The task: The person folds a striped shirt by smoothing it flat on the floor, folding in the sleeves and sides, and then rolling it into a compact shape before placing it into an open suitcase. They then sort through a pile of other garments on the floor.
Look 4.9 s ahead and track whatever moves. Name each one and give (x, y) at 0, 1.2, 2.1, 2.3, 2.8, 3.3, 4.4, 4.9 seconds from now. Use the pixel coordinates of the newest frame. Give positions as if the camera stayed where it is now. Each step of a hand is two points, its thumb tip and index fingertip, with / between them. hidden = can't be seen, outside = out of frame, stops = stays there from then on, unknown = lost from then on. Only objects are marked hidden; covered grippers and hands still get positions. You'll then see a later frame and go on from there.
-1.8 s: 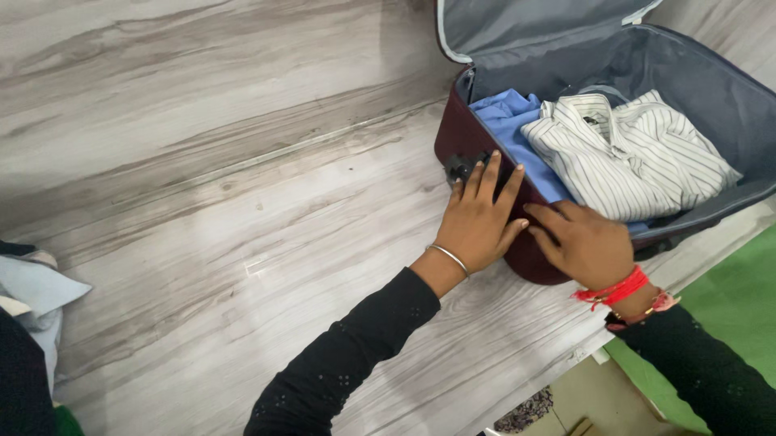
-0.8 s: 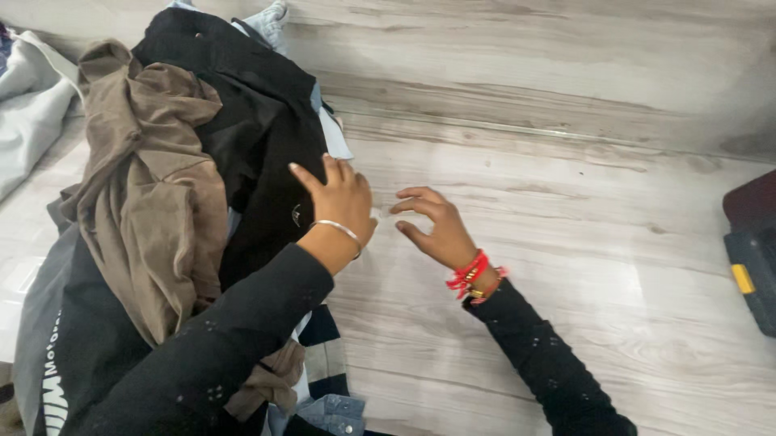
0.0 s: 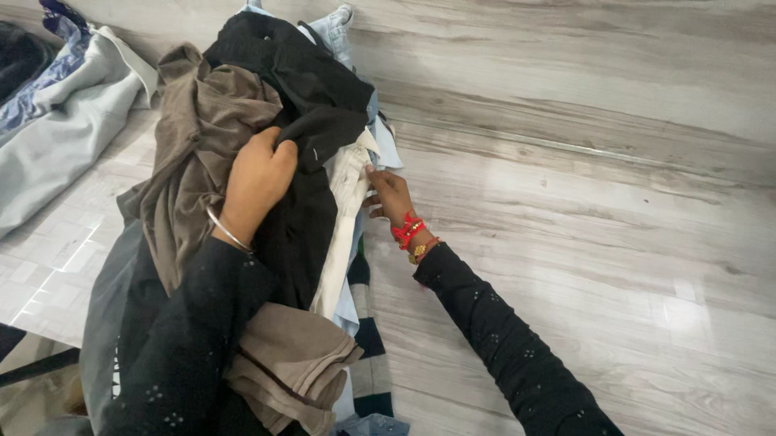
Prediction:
cream shirt: (346, 206) (351, 235) (361, 265) (364, 270) (384, 242) (393, 257) (338, 223) (185, 100)
blue patterned denim shirt: (372, 111) (372, 111) (372, 111) (372, 111) (372, 111) (372, 111) (397, 200) (298, 117)
pale blue shirt: (386, 148) (386, 148) (386, 148) (386, 148) (386, 148) (386, 148) (386, 148) (319, 332)
black garment: (297, 109) (282, 95) (295, 117) (291, 129) (307, 134) (304, 150) (299, 116) (209, 209)
brown garment: (200, 157) (179, 186) (188, 208) (188, 208) (194, 246) (192, 257) (191, 270) (180, 268)
left hand: (286, 136)/(282, 122) (273, 168)/(270, 120) (323, 244)/(309, 170) (301, 258)/(313, 197) (329, 259)/(309, 193) (362, 293)/(347, 218) (273, 190)/(228, 142) (217, 153)/(216, 160)
right hand: (371, 169)/(365, 182) (429, 263)/(411, 281) (360, 253)/(369, 213) (382, 241)/(365, 233) (420, 178)/(395, 178) (414, 217)/(397, 210) (386, 216)/(382, 206) (297, 146)/(286, 111)

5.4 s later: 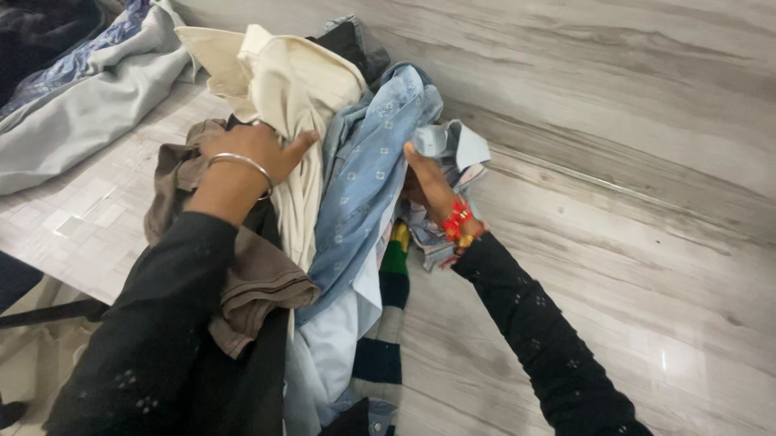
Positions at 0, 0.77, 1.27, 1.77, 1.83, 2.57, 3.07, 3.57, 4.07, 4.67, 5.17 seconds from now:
pink and blue striped shirt: (434, 230) (440, 213) (561, 218) outside outside (654, 269) (653, 279) (649, 267) (645, 281) (638, 281) (645, 282)
blue patterned denim shirt: (370, 163) (365, 130) (382, 138) (388, 160) stops
pale blue shirt: (339, 327) (334, 298) (317, 294) (407, 220) stops
left hand: (325, 134)/(286, 141) (437, 158)/(437, 130) (364, 237)/(398, 208) (484, 342)/(486, 301) (493, 329)/(494, 291) (473, 230)/(463, 224) (511, 232)/(494, 219) (511, 187)/(509, 187) (488, 213)/(495, 209) (508, 221)/(500, 218) (517, 245)/(525, 230)
right hand: (412, 151)/(398, 166) (493, 187)/(483, 186) unknown

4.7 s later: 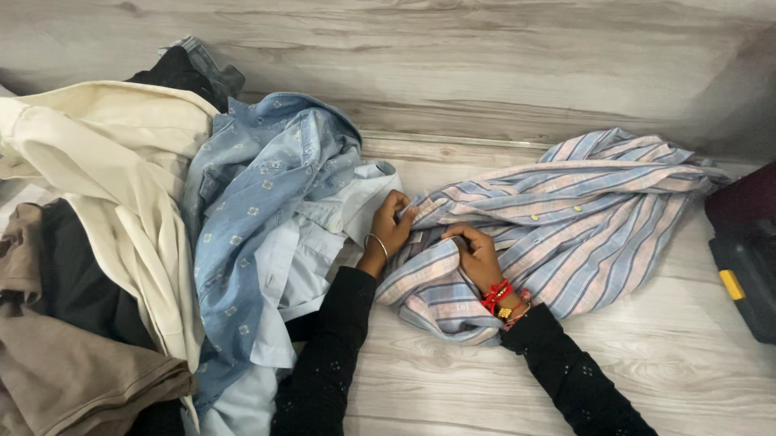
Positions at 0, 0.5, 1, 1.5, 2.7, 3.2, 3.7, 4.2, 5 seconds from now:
pink and blue striped shirt: (546, 230) (551, 230) (555, 227) (553, 229) (559, 226) (562, 233) stops
left hand: (415, 206)/(407, 206) (430, 229)/(433, 212) (436, 228)/(441, 223) (434, 227)/(437, 222) (454, 243)/(440, 231) (444, 231)/(440, 228) (447, 245)/(446, 232) (445, 232)/(445, 227) (428, 235)/(434, 229)
right hand: (450, 240)/(445, 236) (442, 251)/(442, 246) (462, 234)/(454, 230) (453, 231)/(448, 223) (445, 246)/(452, 227) (446, 247)/(450, 226) (458, 240)/(453, 237) (455, 237)/(456, 229) (479, 244)/(478, 237)

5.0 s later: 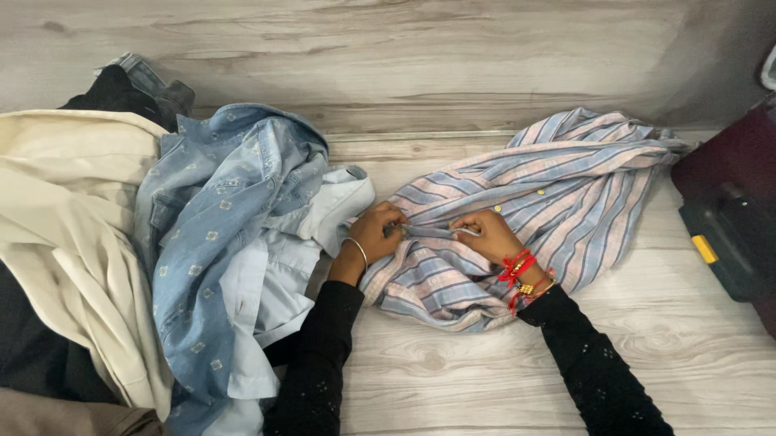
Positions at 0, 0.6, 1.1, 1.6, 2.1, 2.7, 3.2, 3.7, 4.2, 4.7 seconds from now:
pink and blue striped shirt: (527, 216) (527, 216) (518, 216) (512, 216) (512, 212) (512, 212) (511, 213) (508, 212) (503, 210) (502, 215)
left hand: (402, 231)/(408, 225) (452, 213)/(455, 211) (437, 221)/(436, 218) (444, 220)/(442, 216) (448, 217)/(444, 214) (451, 225)/(444, 218) (445, 217)/(439, 213) (452, 222)/(446, 215) (449, 224)/(451, 220) (401, 222)/(404, 215)
right hand: (454, 235)/(452, 228) (454, 240)/(457, 226) (453, 235)/(454, 229) (457, 229)/(452, 221) (456, 226)/(452, 213) (453, 225)/(453, 215) (454, 225)/(454, 218) (459, 218)/(456, 223) (494, 236)/(496, 232) (452, 244)/(453, 231)

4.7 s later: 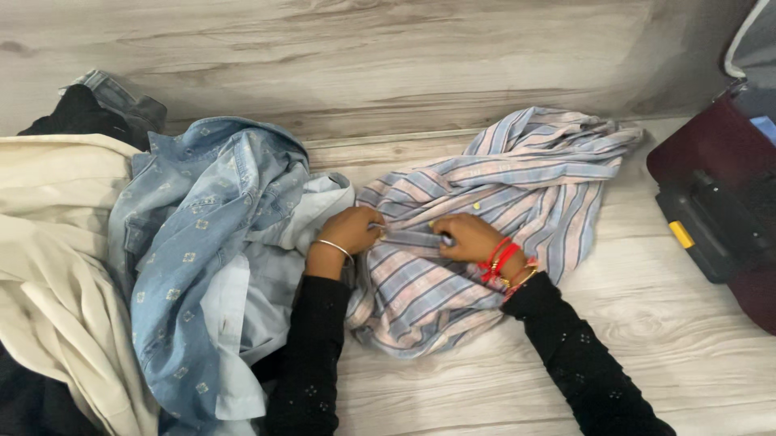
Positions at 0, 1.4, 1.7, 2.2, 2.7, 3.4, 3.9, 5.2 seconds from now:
pink and blue striped shirt: (485, 218) (480, 224) (480, 225) (479, 226) (479, 226) (478, 233) (465, 237) (461, 233)
left hand: (384, 231)/(387, 223) (428, 218)/(431, 222) (430, 219)/(430, 225) (434, 227)/(429, 222) (435, 224)/(428, 221) (411, 242)/(405, 241) (407, 241)/(401, 238) (437, 223)/(439, 217)
right hand: (437, 250)/(438, 236) (435, 228)/(436, 223) (435, 227)/(433, 215) (436, 228)/(439, 220) (442, 230)/(437, 224) (468, 246)/(465, 241) (457, 233)/(455, 224) (454, 229)/(452, 222)

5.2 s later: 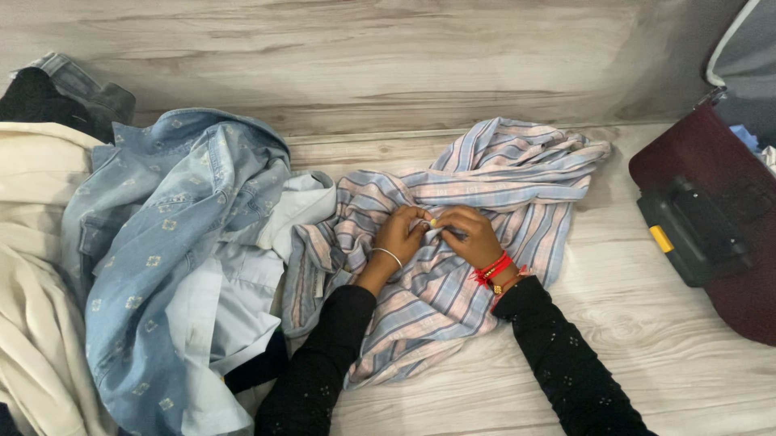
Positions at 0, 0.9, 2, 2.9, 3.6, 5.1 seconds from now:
pink and blue striped shirt: (449, 236) (449, 237) (451, 238) (428, 248) stops
left hand: (425, 225)/(426, 218) (431, 226)/(426, 220) (428, 228)/(430, 222) (398, 225)/(389, 223) (412, 231)/(411, 217) (423, 228)/(417, 221)
right hand: (442, 232)/(440, 225) (443, 231)/(439, 218) (440, 223)/(443, 220) (415, 264)/(411, 255) (431, 242)/(428, 235) (430, 233)/(434, 220)

